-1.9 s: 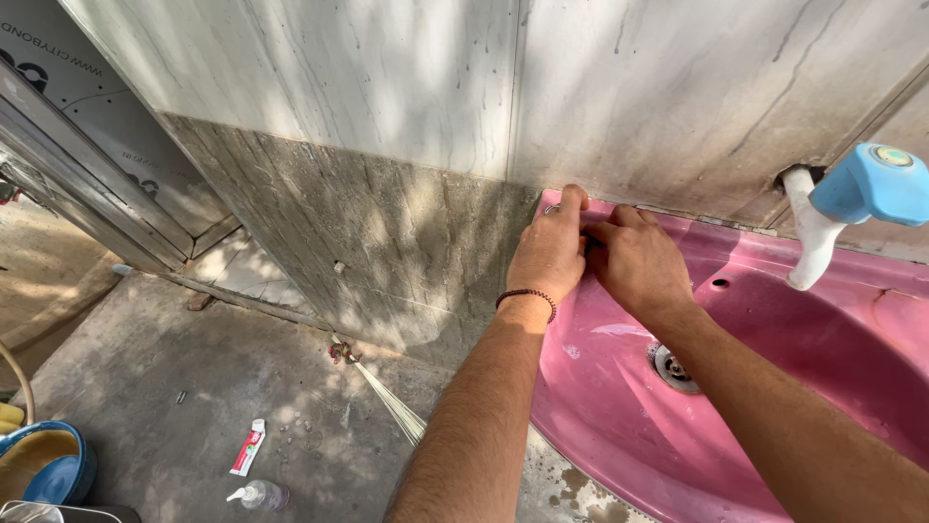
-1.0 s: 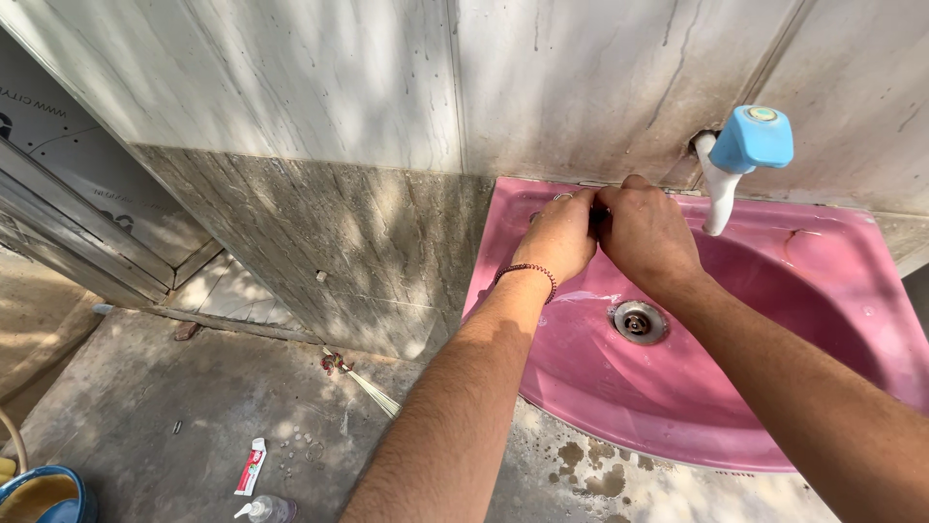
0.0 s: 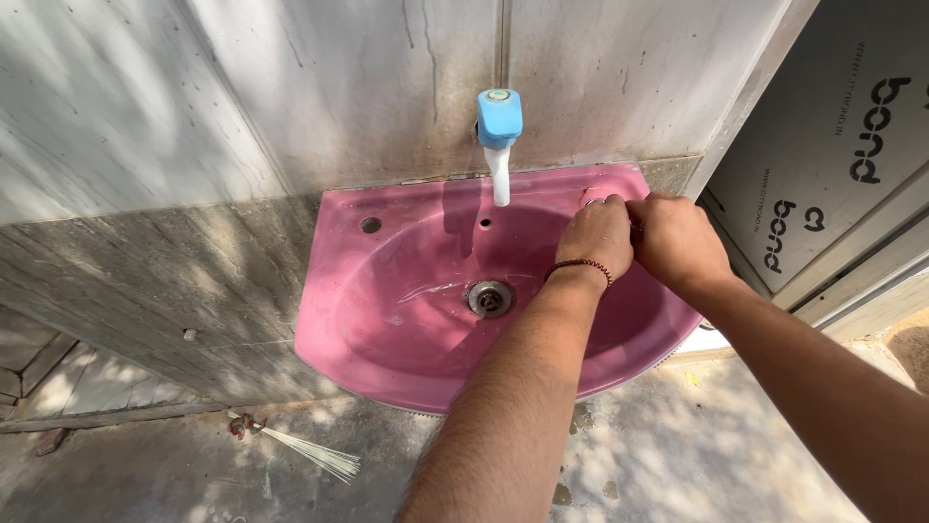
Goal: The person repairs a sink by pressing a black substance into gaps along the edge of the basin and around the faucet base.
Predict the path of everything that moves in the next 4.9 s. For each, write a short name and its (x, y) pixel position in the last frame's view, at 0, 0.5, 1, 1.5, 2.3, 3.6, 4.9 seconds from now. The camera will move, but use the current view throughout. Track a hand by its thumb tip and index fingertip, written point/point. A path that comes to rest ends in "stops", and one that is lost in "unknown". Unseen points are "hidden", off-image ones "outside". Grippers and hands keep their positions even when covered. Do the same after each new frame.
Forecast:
black scrubber-like wad: (636, 230) (613, 219) (608, 222) (607, 203) hidden (601, 199) (607, 194)
left hand: (619, 235)/(617, 215) (606, 221)/(595, 208) (585, 216)/(583, 217) (585, 199)/(585, 203) (607, 187)/(609, 184) (580, 187)/(582, 185) (597, 172)/(589, 181)
right hand: (635, 227)/(625, 219) (620, 219)/(602, 201) (613, 218)/(599, 200) (604, 203)/(602, 201) (607, 205)/(614, 196) (593, 196)/(595, 188) (599, 199)/(597, 186)

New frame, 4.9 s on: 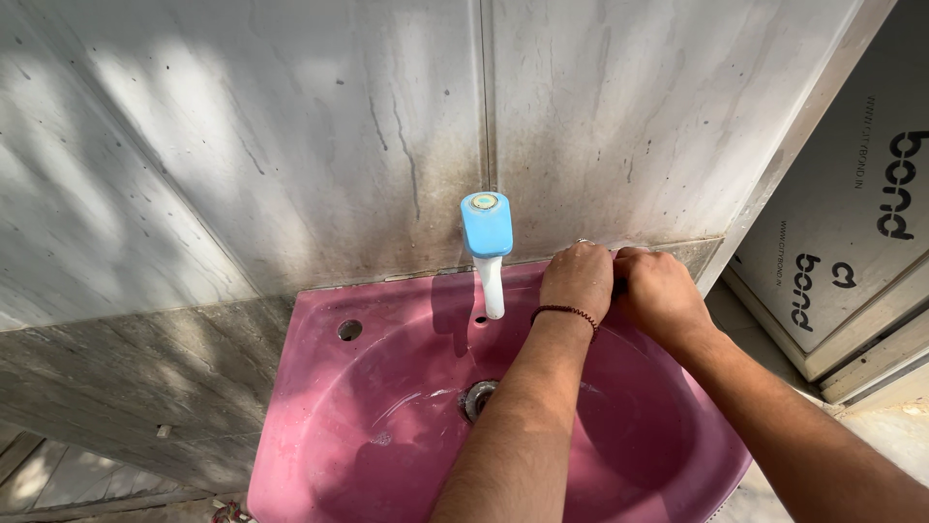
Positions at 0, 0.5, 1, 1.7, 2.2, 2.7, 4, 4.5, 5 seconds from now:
black scrubber-like wad: (618, 285) (631, 300) (628, 300) (620, 277) (625, 300) (634, 300) (594, 254) (590, 246) (588, 253)
left hand: (606, 258)/(597, 266) (602, 278)/(605, 281) (597, 282)/(600, 280) (596, 259)/(601, 262) (594, 279)/(598, 279) (599, 284)/(604, 285) (547, 272)/(551, 254) (540, 269)/(545, 258) (561, 273)/(561, 251)
right hand: (609, 292)/(607, 277) (623, 304)/(623, 287) (627, 306)/(619, 289) (609, 280)/(611, 265) (619, 305)/(617, 287) (634, 302)/(628, 290) (612, 263)/(597, 243) (613, 252)/(593, 239) (607, 256)/(587, 240)

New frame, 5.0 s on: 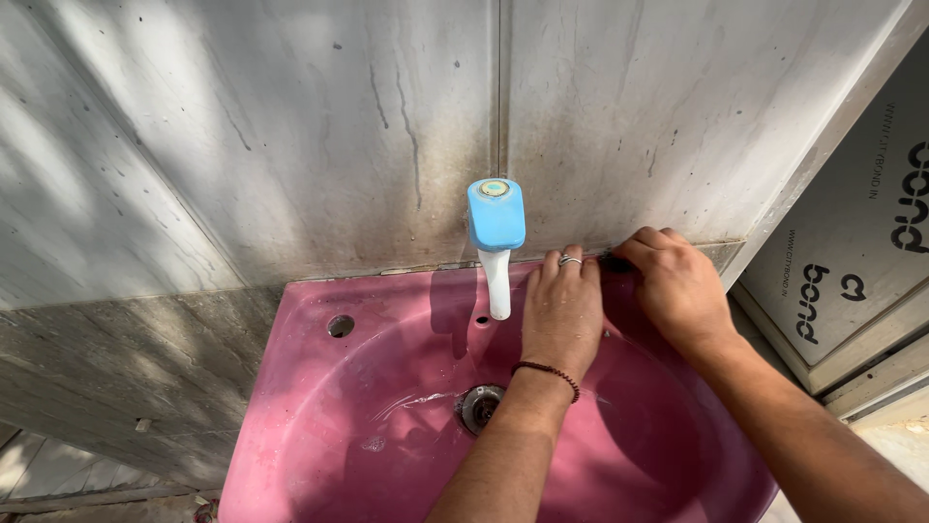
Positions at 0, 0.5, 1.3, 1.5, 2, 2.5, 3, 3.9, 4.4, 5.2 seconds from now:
black scrubber-like wad: (617, 263) (649, 290) (706, 338) (725, 381) hidden hidden hidden hidden (694, 348) hidden
left hand: (587, 283)/(587, 259) (567, 272)/(570, 256) (678, 311)/(680, 311) (698, 340)/(699, 338) (662, 282)/(664, 277) (648, 288)/(643, 275) (644, 284)/(640, 272) (642, 263)/(637, 258) (669, 301)/(667, 292) (669, 521)/(679, 496)
right hand: (639, 267)/(617, 248) (589, 278)/(578, 263) (712, 328)/(696, 309) (726, 366)/(717, 350) (688, 305)/(689, 303) (666, 312)/(667, 306) (661, 309)/(671, 306) (657, 296)/(658, 287) (698, 339)/(695, 332) outside

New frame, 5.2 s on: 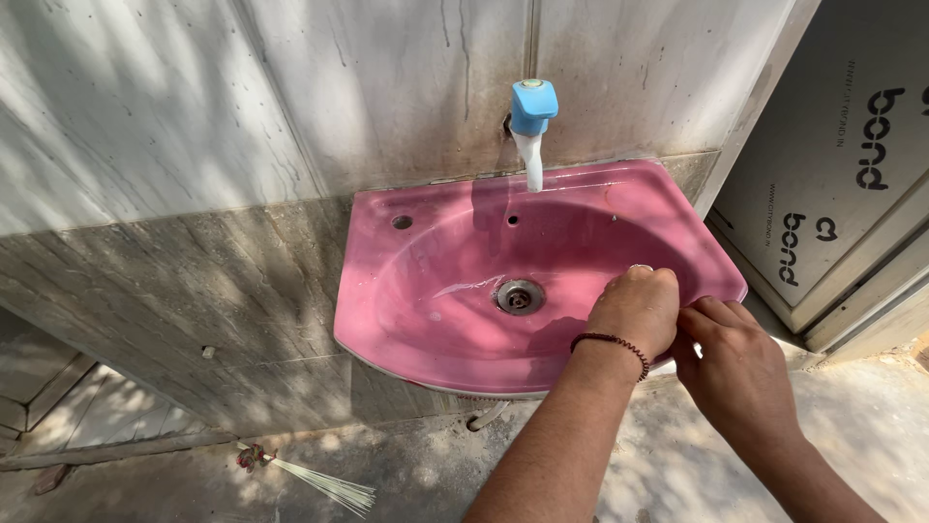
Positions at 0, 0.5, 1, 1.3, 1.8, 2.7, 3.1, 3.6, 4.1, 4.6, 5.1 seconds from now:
black scrubber-like wad: hidden hidden hidden (470, 367) (440, 354) (393, 333) (385, 298) (415, 266) (441, 239) (463, 216) (419, 246)
left hand: (656, 315)/(662, 302) (655, 327)/(652, 317) (558, 351)/(555, 337) (450, 340)/(447, 328) (553, 350)/(548, 345) (370, 317)/(368, 303) (365, 281)/(370, 282) (383, 230)/(384, 229) (419, 210)/(420, 212) (446, 209)/(448, 211) (408, 252)/(405, 232)
right hand: (674, 339)/(675, 327) (669, 350)/(674, 333) (562, 372)/(570, 360) (459, 366)/(463, 353) (561, 365)/(556, 344) (382, 335)/(370, 314) (365, 305)/(360, 288) (390, 237)/(386, 226) (436, 208)/(427, 208) (466, 206)/(460, 204) (418, 249)/(414, 238)

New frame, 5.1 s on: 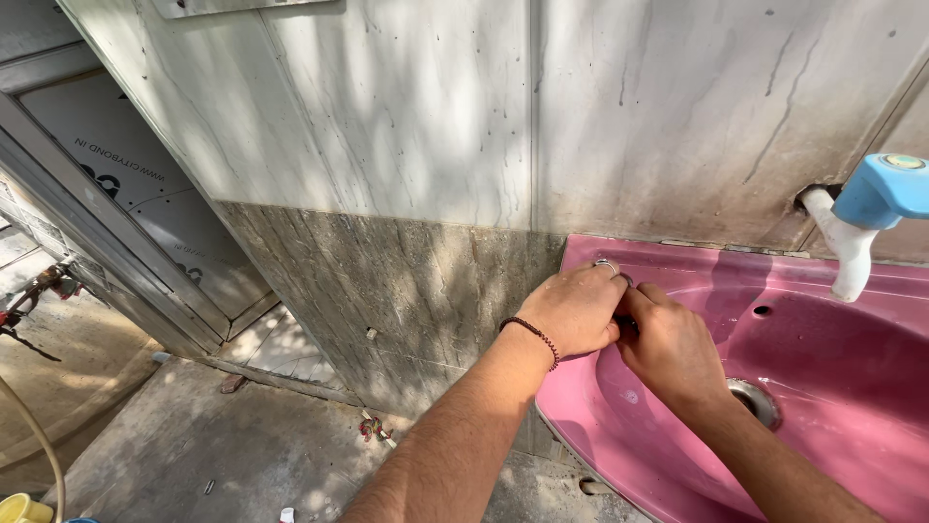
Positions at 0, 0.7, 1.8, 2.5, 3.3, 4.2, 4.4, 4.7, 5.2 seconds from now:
black scrubber-like wad: (624, 321) hidden (722, 494) hidden hidden hidden hidden hidden hidden
left hand: (609, 324)/(611, 299) (642, 380)/(642, 380) (706, 507)/(693, 497) outside/(730, 519) (757, 510)/(720, 501) outside/(790, 516) (766, 509)/(750, 495) (711, 486)/(695, 478) (665, 466)/(661, 444)
right hand: (623, 325)/(621, 309) (646, 397)/(650, 384) (727, 500)/(730, 500) outside outside (792, 522)/(777, 494) (750, 519)/(742, 481) (704, 493)/(706, 447) (642, 472)/(642, 436)

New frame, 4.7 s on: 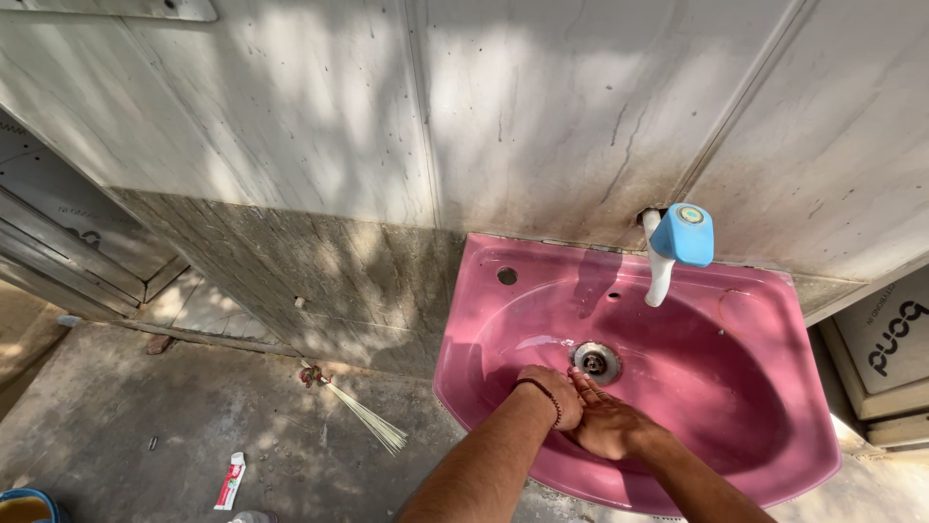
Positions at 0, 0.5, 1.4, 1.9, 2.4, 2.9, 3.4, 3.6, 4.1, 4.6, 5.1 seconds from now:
black scrubber-like wad: hidden hidden hidden hidden hidden hidden hidden (630, 392) (611, 394) (714, 289) (728, 307)
left hand: (568, 406)/(560, 399) (537, 396)/(537, 378) (560, 425)/(557, 410) (540, 413)/(539, 403) (549, 417)/(554, 409) (595, 432)/(594, 414) (565, 420)/(564, 406) (606, 429)/(602, 420) (594, 413)/(597, 402) (689, 328)/(708, 289) (708, 300)/(708, 296)
right hand: (557, 414)/(565, 378) (514, 407)/(520, 376) (536, 429)/(532, 412) (500, 413)/(507, 394) (527, 428)/(521, 409) (581, 422)/(587, 392) (587, 407)/(574, 382) (649, 408)/(645, 405) (616, 406)/(613, 386) (719, 296)/(716, 274) (729, 296)/(722, 284)

